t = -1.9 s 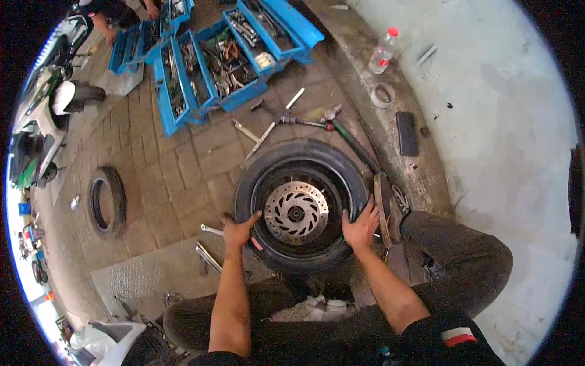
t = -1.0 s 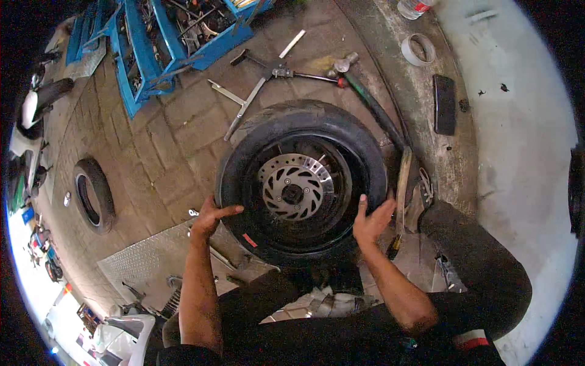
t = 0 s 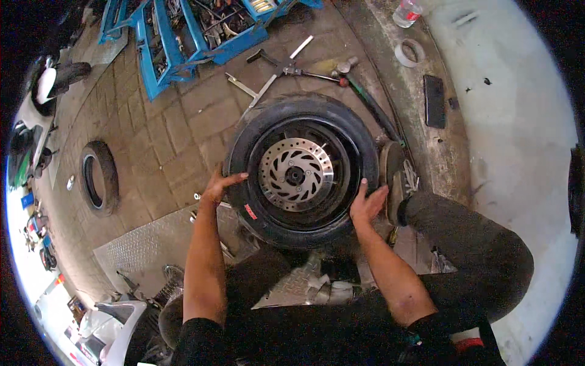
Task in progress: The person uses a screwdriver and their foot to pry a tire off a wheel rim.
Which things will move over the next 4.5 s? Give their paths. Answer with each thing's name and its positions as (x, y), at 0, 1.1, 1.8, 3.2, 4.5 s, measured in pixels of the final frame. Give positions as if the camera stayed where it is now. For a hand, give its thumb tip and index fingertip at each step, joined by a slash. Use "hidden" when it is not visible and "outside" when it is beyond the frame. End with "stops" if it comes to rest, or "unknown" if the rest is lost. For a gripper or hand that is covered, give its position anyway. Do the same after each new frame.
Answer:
left hand: (245, 175)/(234, 164) (244, 171)/(236, 157) (238, 167)/(231, 153) (241, 157)/(251, 155) (235, 162)/(230, 156)
right hand: (364, 180)/(386, 186) (362, 190)/(385, 201) (361, 192)/(381, 203) unknown

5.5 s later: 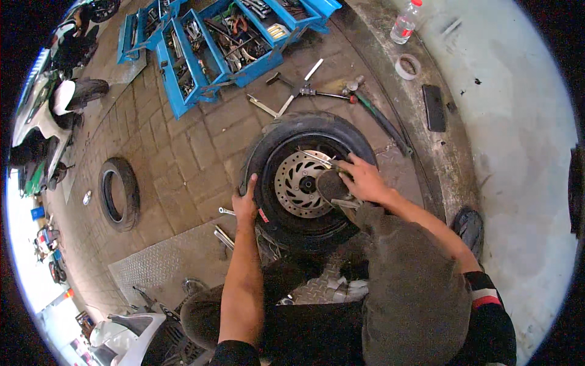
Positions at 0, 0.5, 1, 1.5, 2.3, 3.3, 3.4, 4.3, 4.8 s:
screwdriver with yellow and black handle: (333, 166) (331, 161) (292, 153) (256, 115) (319, 104) (349, 152) (341, 163) (323, 173) (323, 172)
left hand: (254, 176)/(244, 181) (256, 181)/(246, 179) (260, 176)/(246, 185) (258, 171)/(246, 182) (263, 168)/(248, 183) (249, 174)/(240, 185) (248, 176)/(238, 187) (254, 175)/(243, 187) (256, 177)/(243, 188)
right hand: (344, 178)/(339, 164) (338, 171)/(336, 156) (283, 164)/(287, 159) (249, 124)/(261, 122) (338, 63)/(343, 72) (359, 169)/(356, 147) (355, 178)/(351, 157) (330, 184)/(330, 170) (332, 184)/(328, 167)

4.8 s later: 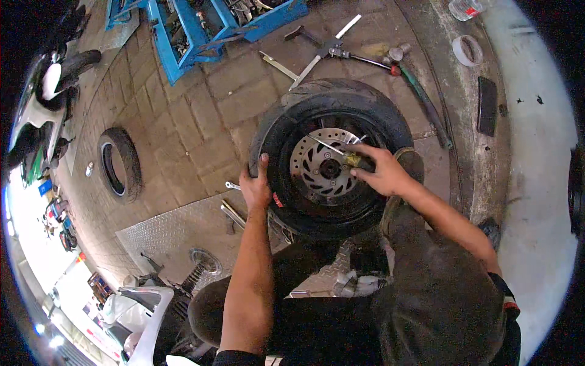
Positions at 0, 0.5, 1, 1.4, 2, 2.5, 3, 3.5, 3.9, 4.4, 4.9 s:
motorcycle wheel with black tire and brake disc: (331, 160) (334, 158) (330, 162) (330, 162) (331, 156) (332, 156) (334, 159) (327, 156) (333, 159) (335, 128) (326, 146)
screwdriver with yellow and black handle: (346, 156) (353, 144) (334, 122) (357, 120) (349, 168) (343, 161) (337, 163) (278, 115) (288, 101) (292, 74) (317, 81)
left hand: (263, 155)/(249, 163) (268, 152)/(255, 154) (277, 145)/(264, 156) (270, 147)/(258, 155) (255, 141)/(246, 145) (257, 145)/(246, 142) (261, 148)/(253, 142) (261, 157)/(255, 141) (266, 145)/(257, 149) (276, 148)/(278, 159) (269, 135)/(263, 147)
right hand: (354, 170)/(351, 148) (358, 153)/(356, 137) (350, 131)/(337, 111) (380, 136)/(373, 99) (356, 186)/(357, 164) (350, 180)/(349, 157) (342, 172)/(343, 158) (249, 113)/(264, 111) (253, 65)/(274, 69) (264, 29)/(280, 37) (310, 34)/(325, 40)

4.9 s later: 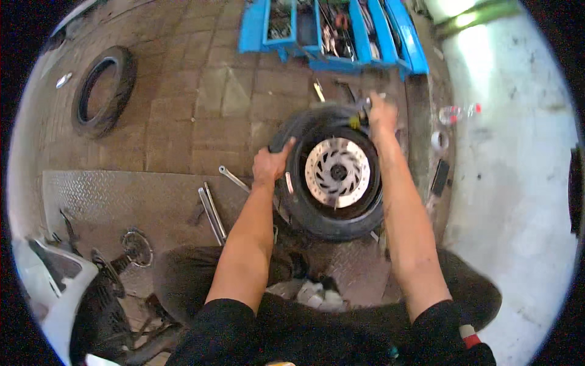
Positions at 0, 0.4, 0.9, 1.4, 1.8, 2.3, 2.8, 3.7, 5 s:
screwdriver with yellow and black handle: (354, 122) (357, 122) (345, 106) (342, 124) (339, 138) (361, 144) (367, 158) (355, 160) (347, 157)
left hand: (297, 141)/(270, 152) (303, 138)/(272, 147) (299, 142)/(271, 154) (294, 142)/(261, 149) (294, 143)/(260, 149) (300, 144)/(270, 149) (291, 147)/(264, 153) (294, 146)/(265, 152) (277, 155)/(261, 159)
right hand: (374, 92)/(373, 100) (379, 98)/(374, 107) (339, 70)/(345, 76) (311, 46)/(319, 54) (348, 141)/(351, 132) (371, 153)/(368, 147) (380, 169)/(376, 161) (363, 168)/(358, 160) (356, 166)/(354, 157)

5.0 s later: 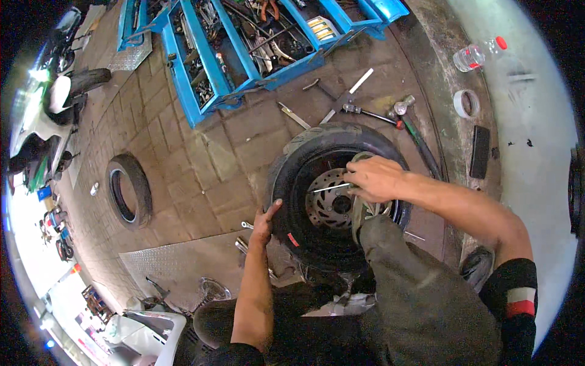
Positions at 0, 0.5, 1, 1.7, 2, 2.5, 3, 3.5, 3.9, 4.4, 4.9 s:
screwdriver with yellow and black handle: (340, 186) (339, 179) (337, 179) (328, 184) (346, 195) (340, 197) (333, 190) (342, 201) (326, 212) (280, 216) (289, 224)
left hand: (277, 203)/(273, 200) (277, 202)/(270, 202) (276, 205)/(274, 205) (274, 204)/(271, 205) (279, 204)/(267, 210) (279, 204)/(276, 207) (277, 204)/(275, 208) (278, 200)/(266, 208) (279, 199)/(268, 206) (285, 200)/(275, 211) (283, 198)/(273, 208)
right hand: (352, 194)/(349, 181) (351, 186)/(351, 174) (352, 181)/(349, 172) (336, 188)/(333, 178) (353, 205)/(350, 188) (359, 211)/(349, 197) (348, 200)/(339, 188) (349, 217)/(343, 194) (327, 233)/(326, 218) (275, 225)/(285, 217) (285, 229)/(297, 223)

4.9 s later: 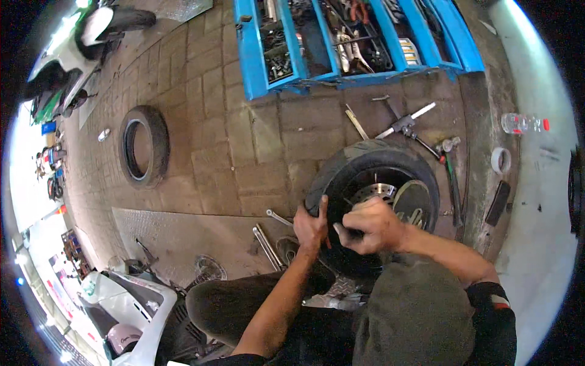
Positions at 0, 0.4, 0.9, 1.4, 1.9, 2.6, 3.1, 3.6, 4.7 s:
screwdriver with yellow and black handle: (348, 229) (316, 210) (329, 201) (309, 172) (308, 146) (365, 194) (421, 211) (373, 211) (369, 211)
left hand: (327, 197)/(308, 203) (324, 217)/(304, 205) (320, 205)/(305, 194) (320, 208)/(301, 201) (319, 197)/(300, 201) (316, 194)/(296, 196) (309, 198)/(293, 195) (292, 227)/(306, 221) (298, 226)/(312, 222)
right hand: (342, 232)/(357, 230) (313, 214)/(322, 207) (324, 204)/(335, 200) (294, 177)/(303, 173) (268, 115)/(277, 109) (376, 196)/(382, 193) (435, 223)/(436, 204) (389, 217)/(383, 203) (381, 217)/(382, 207)

